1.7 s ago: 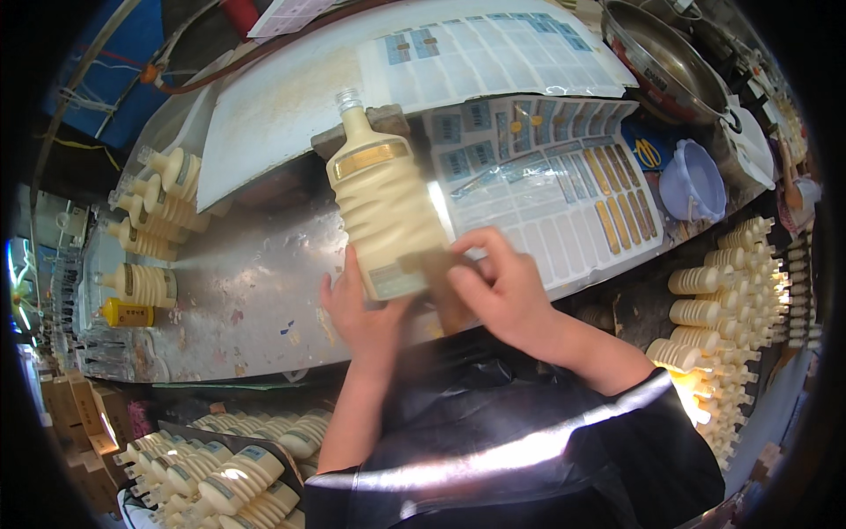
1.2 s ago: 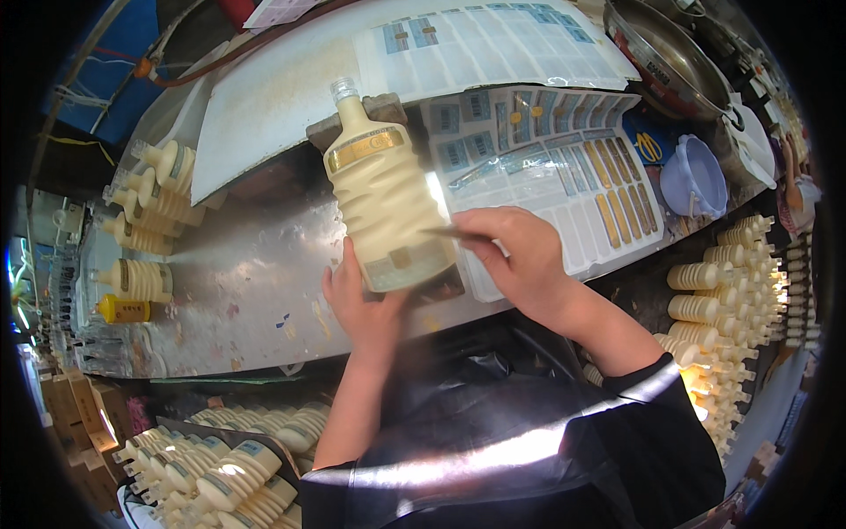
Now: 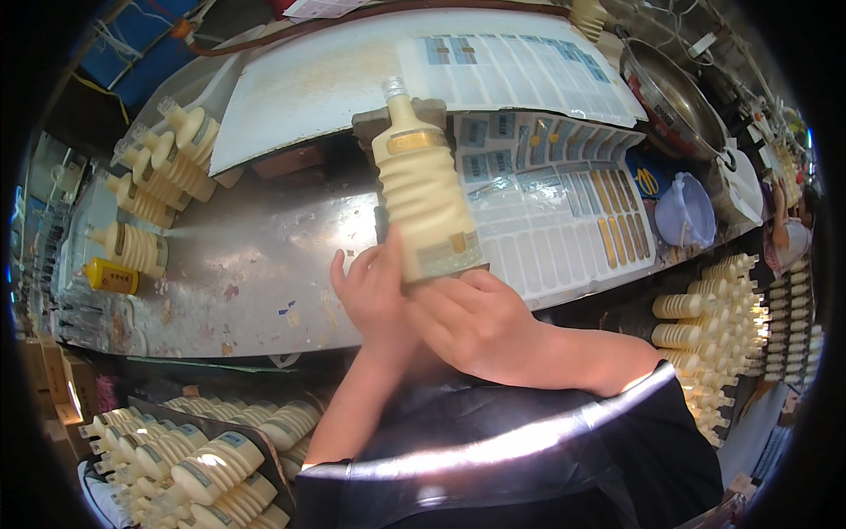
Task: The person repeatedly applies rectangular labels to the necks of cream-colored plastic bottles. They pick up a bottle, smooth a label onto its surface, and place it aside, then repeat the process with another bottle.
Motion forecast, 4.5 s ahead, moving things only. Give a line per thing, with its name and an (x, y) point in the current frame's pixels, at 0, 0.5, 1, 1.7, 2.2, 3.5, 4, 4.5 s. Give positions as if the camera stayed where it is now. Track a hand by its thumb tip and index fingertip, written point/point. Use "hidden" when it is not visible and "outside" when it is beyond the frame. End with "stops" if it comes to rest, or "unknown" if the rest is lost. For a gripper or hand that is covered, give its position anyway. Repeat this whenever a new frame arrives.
brown flat scraper: hidden (474, 239) (485, 266) (484, 265) (478, 247) (537, 244) (544, 315) (542, 304)
narrow blue strip label: hidden hidden hidden hidden hidden (535, 187) (534, 229) (532, 279)
left hand: (416, 274)/(394, 226) (431, 280)/(380, 226) (394, 252)/(377, 223) (393, 255)/(377, 224) (436, 276)/(391, 226) (500, 305)/(515, 286) (525, 294)/(532, 278) (520, 299)/(521, 304)
right hand: (437, 323)/(428, 311) (466, 246)/(466, 232) (490, 245)/(489, 235) (490, 244)/(491, 235) (484, 231)/(480, 217) (548, 213)/(545, 191) (548, 294)/(553, 250) (534, 323)/(536, 292)

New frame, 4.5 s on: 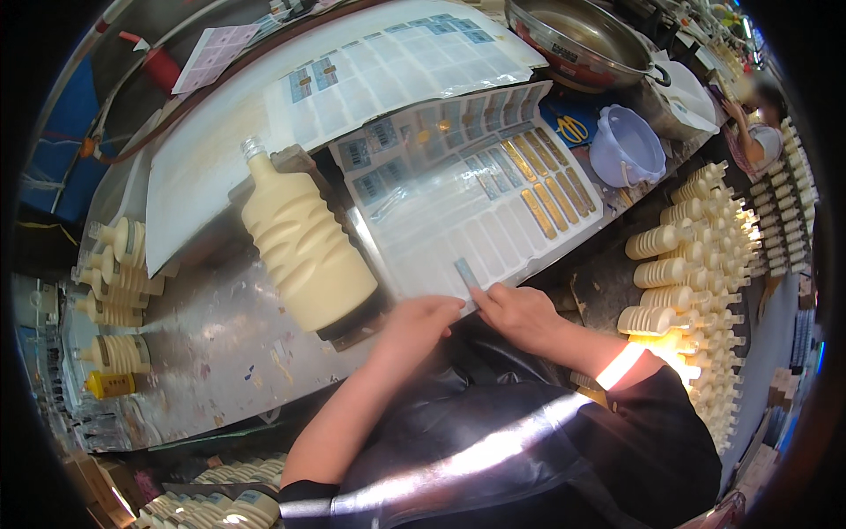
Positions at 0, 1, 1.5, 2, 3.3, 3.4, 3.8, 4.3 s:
brown flat scraper: (479, 304) (431, 289) (359, 230) (361, 224) (367, 234) (367, 234) (366, 222) (384, 222)
narrow blue strip label: (468, 276) (348, 262) (291, 205) (298, 202) (296, 210) (296, 210) (299, 210) (307, 203)
left hand: (454, 305)/(461, 306) (327, 282)/(331, 276) (258, 213)/(261, 226) (267, 210)/(263, 208) (265, 222)/(259, 213) (265, 221)/(259, 213) (256, 225)/(260, 215) (312, 245)/(272, 223)
right hand: (485, 319)/(475, 289) (366, 254)/(376, 256) (318, 188)/(328, 193) (323, 183)/(331, 189) (316, 189)/(321, 187) (317, 190)/(322, 187) (323, 178)/(324, 183) (339, 183)/(332, 198)

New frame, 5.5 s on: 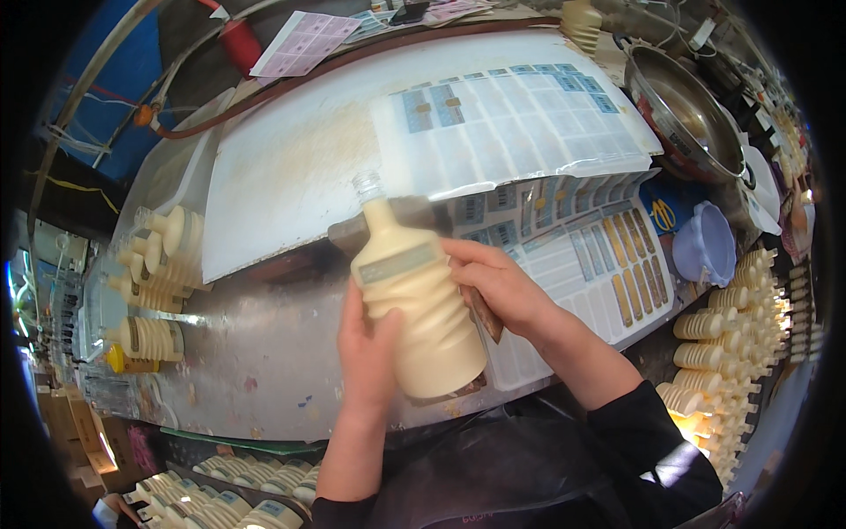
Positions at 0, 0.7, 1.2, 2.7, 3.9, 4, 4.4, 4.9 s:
brown flat scraper: (485, 312) (479, 292) (440, 234) (413, 212) (368, 200) (407, 207) (443, 194) hidden
left hand: (397, 310)/(370, 263) (366, 266)/(363, 252) (336, 262)/(354, 245) (372, 255)/(370, 250) (418, 279)/(372, 254) (401, 264)/(369, 248) (357, 257)/(376, 250) (346, 255)/(362, 233)
right hand: (446, 263)/(416, 245) (430, 240)/(429, 233) (432, 220)/(431, 203) (419, 206)/(417, 165) (376, 215)/(380, 177) (413, 203)/(414, 162) (446, 197)/(450, 158) (332, 244)/(334, 229)

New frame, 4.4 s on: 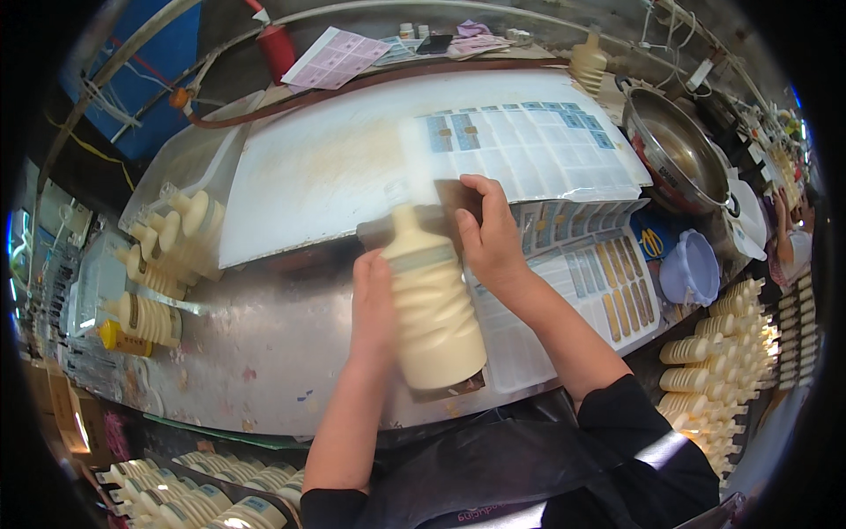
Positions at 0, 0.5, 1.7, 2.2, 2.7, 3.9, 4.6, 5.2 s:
brown flat scraper: (457, 208) hidden (566, 176) hidden hidden (491, 393) stops
narrow blue strip label: (422, 259) hidden (401, 264) (409, 254) stops
blue barcode label: hidden hidden (566, 123) (563, 184) (439, 359) stops
left hand: (376, 257)/(391, 254) (367, 253)/(380, 237) (415, 340)/(371, 303) (416, 350)/(375, 319) (407, 362)/(384, 326) (427, 360)/(385, 324) (422, 357)/(384, 325) (429, 366)/(384, 324)
right hand: (460, 210)/(466, 177) (356, 241)/(358, 228) (571, 162)/(569, 162) (568, 206)/(565, 191) (469, 374)/(449, 365) (455, 353)/(471, 311) stops

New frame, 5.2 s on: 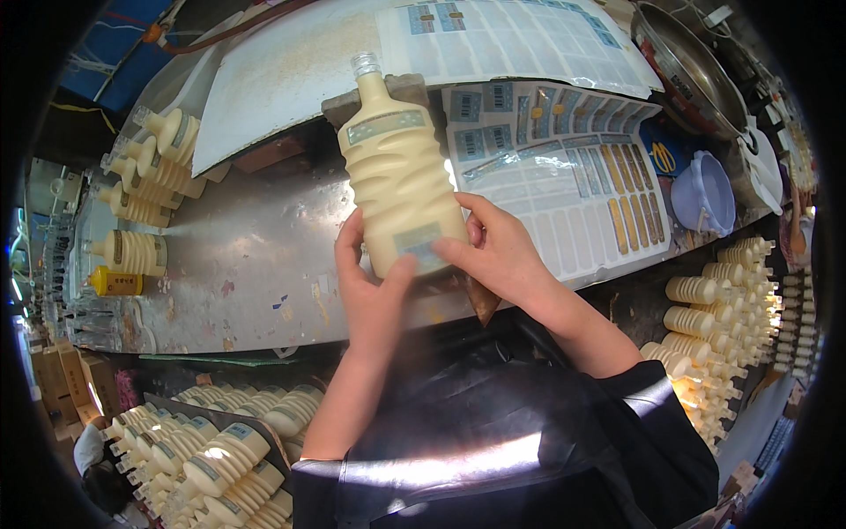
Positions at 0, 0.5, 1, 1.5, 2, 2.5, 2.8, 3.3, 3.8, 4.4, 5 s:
brown flat scraper: (484, 299) (483, 297) (486, 254) hidden hidden hidden (451, 240) (463, 214) (419, 242) (425, 249) (431, 256)
left hand: (409, 259)/(359, 212) (420, 260)/(358, 213) (421, 258)/(359, 211) (368, 239)/(360, 209) (383, 235)/(362, 210) (359, 240)/(364, 214) (404, 243)/(361, 213) (395, 230)/(359, 206) (376, 231)/(358, 208) (365, 235)/(358, 216) (365, 217)/(347, 192)
right hand: (439, 246)/(451, 200) (438, 244)/(453, 204) (462, 215)/(460, 190) (446, 297)/(430, 286) (455, 249)/(447, 226) (422, 309)/(394, 295) (455, 238)/(465, 211) (469, 207)/(477, 179) (447, 284)/(428, 263) (443, 279)/(419, 255) (461, 283)/(446, 264)

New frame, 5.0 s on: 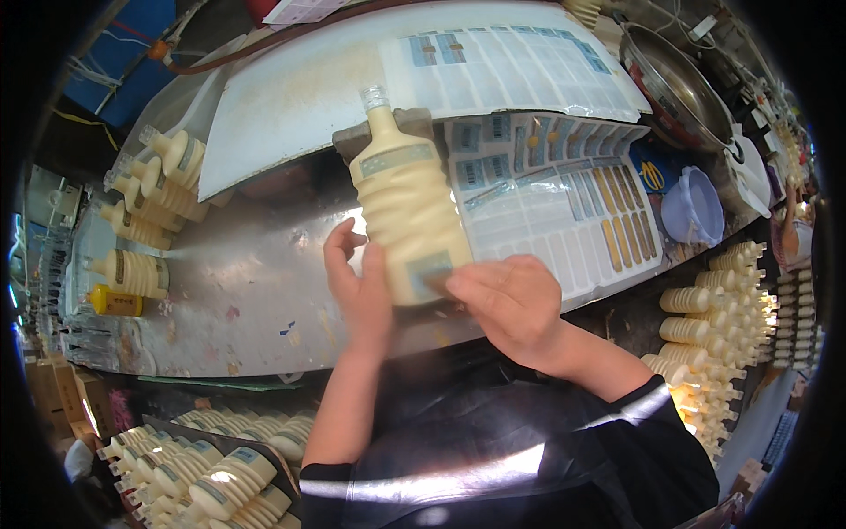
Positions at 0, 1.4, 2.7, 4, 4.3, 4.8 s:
cream ribbed bottle: (407, 209) (258, 269) (162, 260) (149, 259) stops
brown flat scraper: (440, 282) (529, 179) hidden (602, 245) (486, 287) (544, 319)
blue barcode label: (430, 274) hidden hidden (181, 259) stops
cream ribbed bottle: hidden hidden (664, 369) (494, 251) (409, 208) (413, 205)
left hand: (373, 245)/(354, 220) (185, 253)/(187, 243) (88, 202)/(80, 202) (490, 289)/(480, 217) (406, 218)/(382, 182) (422, 238)/(355, 189)
right hand: (469, 307)/(455, 289) (539, 159)/(527, 144) (686, 358)/(695, 362) (569, 170)/(559, 134) (435, 241)/(437, 196) (533, 270)/(530, 257)

